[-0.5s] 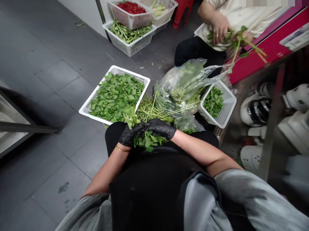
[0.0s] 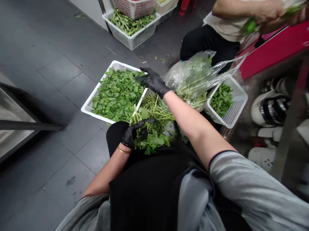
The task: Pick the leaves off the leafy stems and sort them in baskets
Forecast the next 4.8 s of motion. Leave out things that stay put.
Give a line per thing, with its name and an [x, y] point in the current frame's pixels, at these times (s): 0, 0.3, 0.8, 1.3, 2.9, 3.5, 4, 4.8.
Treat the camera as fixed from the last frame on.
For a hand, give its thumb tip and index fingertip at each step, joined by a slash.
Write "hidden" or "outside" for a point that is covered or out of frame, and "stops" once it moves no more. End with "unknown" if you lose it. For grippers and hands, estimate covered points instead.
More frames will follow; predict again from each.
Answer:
bunch of leafy green stems: [149, 133] [148, 133] [161, 134] [160, 135] [151, 132] [158, 138] [157, 139] [152, 137]
left hand: [145, 123]/[148, 125] [140, 123]/[145, 121] [158, 127]/[157, 122] [151, 129]/[153, 123] unknown
right hand: [138, 77]/[141, 73] [140, 107]/[139, 100] [168, 114]/[164, 114] [172, 116]/[171, 119] [147, 109]/[143, 109] [162, 128]/[167, 130] [168, 131]/[166, 134] [167, 132]/[163, 133]

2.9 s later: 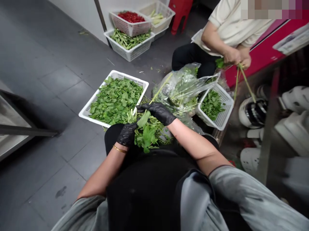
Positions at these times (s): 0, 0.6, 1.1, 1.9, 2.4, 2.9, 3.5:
bunch of leafy green stems: [145, 131] [152, 137] [151, 136] [147, 135] [145, 131] [142, 132] [147, 127]
right hand: [142, 110]/[138, 111] [155, 126]/[160, 129] [160, 129]/[159, 132] [159, 129]/[156, 131] [179, 107]/[175, 111] unknown

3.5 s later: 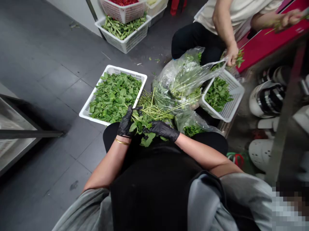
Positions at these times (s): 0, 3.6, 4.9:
bunch of leafy green stems: [144, 126] [161, 132] [160, 130]
left hand: [133, 107]/[139, 108] [164, 127]/[157, 131] unknown
right hand: [143, 132]/[143, 133] [174, 121]/[169, 125] [164, 123]/[168, 125]

